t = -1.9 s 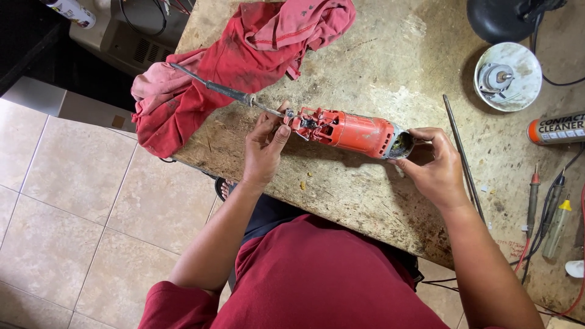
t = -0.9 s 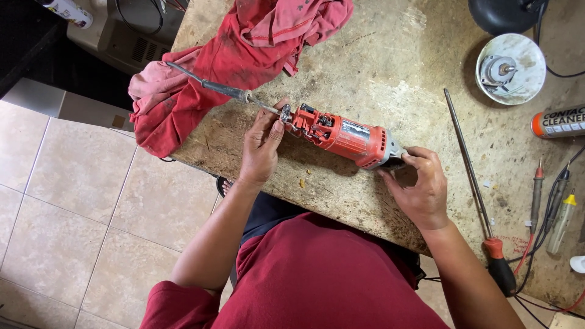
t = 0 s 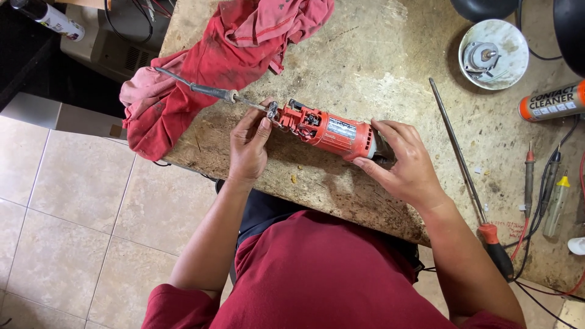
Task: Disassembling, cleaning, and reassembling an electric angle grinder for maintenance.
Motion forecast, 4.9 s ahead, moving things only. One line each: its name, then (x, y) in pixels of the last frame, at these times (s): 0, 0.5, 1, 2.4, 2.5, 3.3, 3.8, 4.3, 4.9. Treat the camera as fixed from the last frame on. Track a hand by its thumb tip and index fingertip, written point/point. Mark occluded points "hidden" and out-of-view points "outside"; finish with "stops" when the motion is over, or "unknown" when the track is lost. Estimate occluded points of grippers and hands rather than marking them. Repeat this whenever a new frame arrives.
red angle grinder with power cord: (331, 133) (358, 131) (397, 143) stops
left hand: (268, 121)/(267, 105) (301, 102)/(302, 86) (336, 127)/(337, 118) (288, 121)/(282, 104) (287, 119)/(281, 103) (290, 120)/(283, 106) (289, 121)/(283, 108) (291, 123)/(287, 115) (293, 124)/(290, 116)
right hand: (356, 160)/(374, 122) (368, 167)/(392, 128) (420, 176)/(441, 144) (415, 178)/(436, 143) (415, 179)/(436, 143) (420, 173)/(439, 136) (418, 176)/(438, 140) stops

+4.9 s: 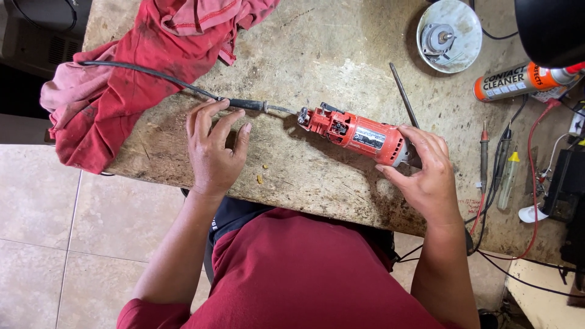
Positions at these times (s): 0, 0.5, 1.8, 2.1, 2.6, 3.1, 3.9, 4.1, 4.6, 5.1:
long screwdriver with red and black handle: (408, 104) (408, 104) (425, 164) stops
left hand: (248, 123)/(244, 114) (248, 124)/(243, 115) (329, 132)/(329, 113) (331, 126)/(329, 110) (325, 125)/(336, 120) (332, 122)/(336, 117) (327, 132)/(332, 117) (328, 132)/(327, 113) (327, 135)/(328, 121) (327, 137)/(330, 120)
right hand: (379, 166)/(400, 127) (378, 166)/(400, 127) (424, 217)/(449, 181) (432, 224)/(452, 208) (431, 224)/(449, 207) (432, 224)/(451, 204) (431, 223)/(448, 200) stops

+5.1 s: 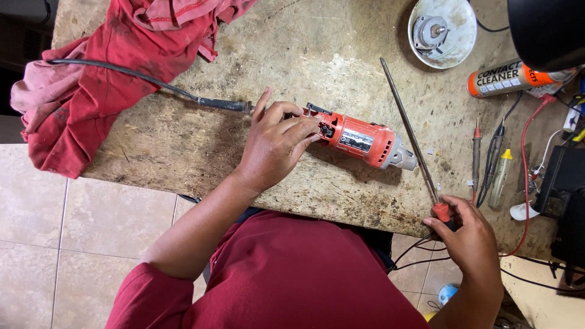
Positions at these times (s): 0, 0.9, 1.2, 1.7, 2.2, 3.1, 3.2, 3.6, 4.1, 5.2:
left hand: (318, 135)/(321, 118) (308, 132)/(322, 129) (307, 133)/(322, 128) (317, 132)/(320, 119) (319, 130)/(318, 122) (314, 130)/(323, 126) (313, 130)/(323, 127) (311, 131)/(323, 129) (306, 132)/(322, 128) (319, 124)/(323, 103)
right hand: (426, 220)/(441, 199) (426, 220)/(441, 199) (426, 220)/(442, 199) (425, 220)/(442, 199) (426, 221)/(442, 198) (426, 220)/(442, 197) (426, 220)/(442, 196) (425, 220)/(441, 197) (426, 220)/(442, 198) (442, 229)/(453, 222)

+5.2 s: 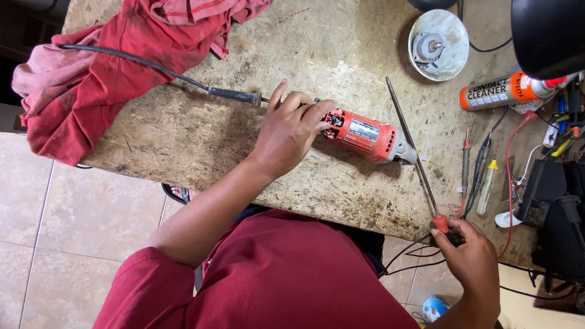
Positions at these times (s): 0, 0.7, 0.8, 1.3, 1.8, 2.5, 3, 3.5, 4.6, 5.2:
red angle grinder with power cord: (354, 131) (350, 137) (349, 138) (345, 142) (352, 135) (359, 125) (361, 126) (359, 126) (359, 133) (356, 132)
long screwdriver with red and black handle: (422, 174) (422, 174) (423, 174) (420, 163) (415, 143) (406, 107) stops
left hand: (325, 124)/(331, 104) (320, 133)/(331, 108) (319, 135)/(329, 113) (317, 141)/(325, 121) (324, 133)/(329, 107) (331, 130)/(330, 104) (333, 136)/(331, 114) (330, 136)/(328, 116) (325, 143)/(326, 122) (319, 146)/(309, 111)
right hand: (435, 233)/(445, 226) (432, 232)/(442, 227) (432, 232)/(442, 227) (431, 221)/(443, 216) (433, 179)/(444, 168) (375, 145)/(394, 123) (376, 144)/(394, 123) (375, 144)/(394, 123) (371, 152)/(394, 132) (373, 151)/(393, 129)

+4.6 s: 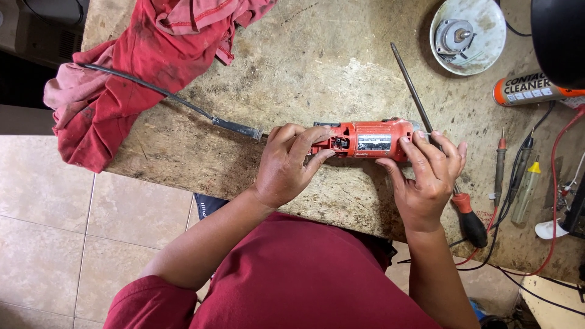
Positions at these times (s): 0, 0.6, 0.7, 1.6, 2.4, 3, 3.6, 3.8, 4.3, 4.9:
red angle grinder with power cord: (363, 140) (362, 137) (362, 137) (361, 114) (377, 117) (368, 118) (351, 118) (346, 115) (341, 110) (345, 99)
long screwdriver with red and black handle: (434, 143) (434, 143) (434, 143) (434, 143) (434, 143) (451, 160) (451, 153) (450, 150) (431, 132) (431, 132)
translucent utility knife with yellow tip: (526, 193) (526, 193) (526, 193) (526, 193) (526, 193) (526, 193) (526, 193) (526, 193) (524, 187) (454, 169)
left hand: (326, 151)/(325, 130) (318, 155)/(304, 121) (301, 160)/(281, 130) (285, 161)/(267, 139) (367, 162)/(368, 123) (387, 137)/(404, 86) (372, 138)/(379, 85) (374, 134)/(366, 82) (377, 128)/(355, 85) (373, 123)/(362, 72)
right hand: (379, 159)/(403, 138) (381, 157)/(403, 134) (380, 158)/(402, 134) (385, 122)/(407, 77) (423, 184)/(470, 157) (439, 206)/(464, 197) (465, 204)/(470, 191) (461, 195)/(466, 184) (519, 195)/(531, 189) (448, 180)/(461, 167)

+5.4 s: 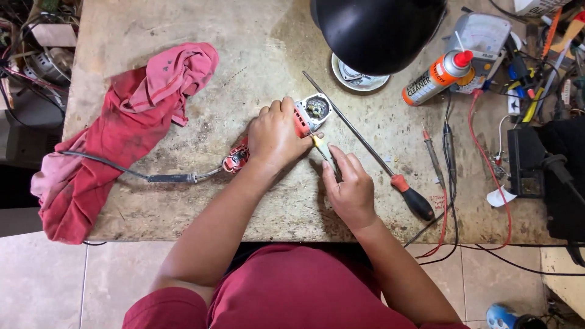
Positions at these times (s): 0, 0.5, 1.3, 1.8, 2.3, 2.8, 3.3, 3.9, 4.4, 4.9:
red angle grinder with power cord: (279, 133) (282, 140) (282, 142) stops
translucent utility knife with yellow tip: (327, 156) (336, 151) (323, 163) (330, 151) (326, 139) (322, 137) (323, 142) (319, 139) (318, 133) (314, 130)
left hand: (313, 141)/(290, 113) (318, 145)/(295, 112) (326, 138)/(295, 112) (316, 150)/(293, 113) (319, 152)/(296, 116) (326, 151)/(296, 116) (320, 149)/(297, 116) (317, 142)/(299, 115) stops
right hand: (327, 164)/(328, 148) (338, 154)/(332, 142) (325, 169)/(328, 154) (330, 157)/(331, 139) (332, 144)/(327, 135) (329, 144)/(330, 136) (326, 152)/(326, 138) (326, 154)/(326, 135) (329, 144)/(328, 145) (322, 140)/(325, 148)

